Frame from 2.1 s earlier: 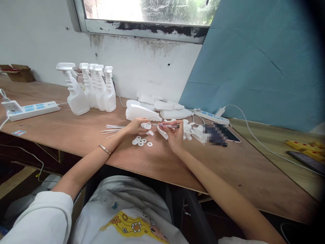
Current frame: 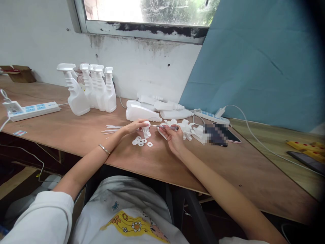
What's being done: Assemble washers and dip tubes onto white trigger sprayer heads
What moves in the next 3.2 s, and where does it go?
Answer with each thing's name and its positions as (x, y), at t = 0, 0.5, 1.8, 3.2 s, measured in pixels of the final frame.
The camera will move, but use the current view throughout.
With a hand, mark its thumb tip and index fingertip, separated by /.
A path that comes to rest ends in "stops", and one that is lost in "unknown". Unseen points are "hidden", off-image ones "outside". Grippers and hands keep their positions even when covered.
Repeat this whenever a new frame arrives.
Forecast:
white trigger sprayer head without tube: (146, 129) (147, 129) (142, 120) (160, 119)
small red-handled screwdriver: (166, 127) (165, 127) (160, 132) (150, 141)
left hand: (149, 124)/(149, 129) (150, 125)/(149, 130) (142, 112)/(143, 117) (167, 123)/(164, 121)
right hand: (166, 125)/(173, 126) (166, 126)/(172, 127) (158, 131)/(166, 129) (148, 144)/(143, 145)

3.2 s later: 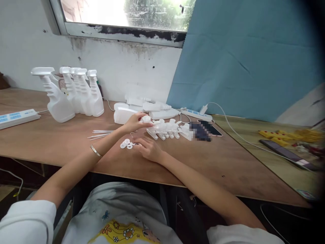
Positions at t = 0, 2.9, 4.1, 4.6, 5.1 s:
white plastic spray bottle body: (59, 104) (59, 104) hidden (67, 112) hidden
white trigger sprayer head with dip tube: (44, 73) (44, 73) hidden (50, 77) hidden
right hand: (136, 147)/(132, 148) (136, 148)/(135, 151) (141, 147)/(138, 151) (142, 148)/(139, 150) (140, 144)/(137, 143)

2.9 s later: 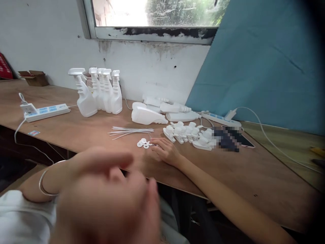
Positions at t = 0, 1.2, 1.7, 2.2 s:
white plastic spray bottle body: (86, 101) hidden (93, 108) hidden
white trigger sprayer head with dip tube: (77, 73) hidden (83, 76) hidden
right hand: (154, 148)/(152, 151) (158, 148)/(155, 151) (159, 149)/(156, 150) (158, 144)/(154, 144)

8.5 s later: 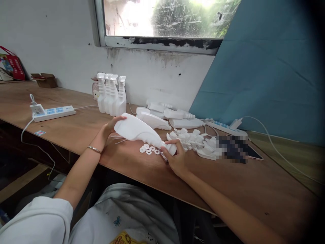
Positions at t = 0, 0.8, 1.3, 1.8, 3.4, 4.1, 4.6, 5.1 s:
white plastic spray bottle body: (135, 129) (135, 124) (136, 123) (137, 125) (131, 125) (131, 125) (130, 124) (133, 122)

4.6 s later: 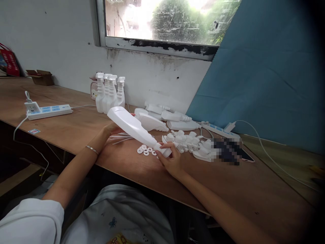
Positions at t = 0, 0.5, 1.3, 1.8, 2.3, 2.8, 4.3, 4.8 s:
white plastic spray bottle body: (128, 124) (131, 122) (108, 29) (207, 103) (191, 122) (195, 127) (191, 129) (191, 129)
white trigger sprayer head with dip tube: (166, 152) (166, 152) (156, 159) (156, 160) (156, 161) (157, 162) (154, 160) (160, 155)
left hand: (129, 123)/(134, 116) (128, 122)/(130, 117) (93, 17)/(92, 18) (203, 107)/(208, 98) (194, 123)/(196, 115) (194, 129)/(196, 122) unknown
right hand: (157, 152)/(161, 148) (157, 152)/(161, 149) (152, 166)/(152, 165) (152, 168)/(152, 167) (154, 169)/(154, 167) (155, 170)/(154, 168) (150, 168)/(150, 164) (154, 161)/(156, 153)

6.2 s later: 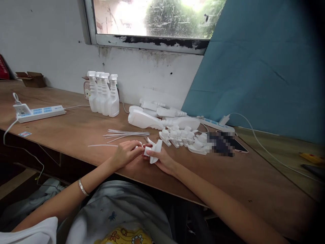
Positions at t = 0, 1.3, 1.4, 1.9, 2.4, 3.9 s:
white trigger sprayer head with dip tube: (154, 151) (154, 151) (154, 151) (154, 151) (154, 150) (149, 161)
right hand: (147, 152)/(145, 146) (146, 152)/(144, 146) (146, 152)/(145, 146) (145, 154)/(145, 147) (143, 156)/(146, 148) (146, 159)/(140, 157)

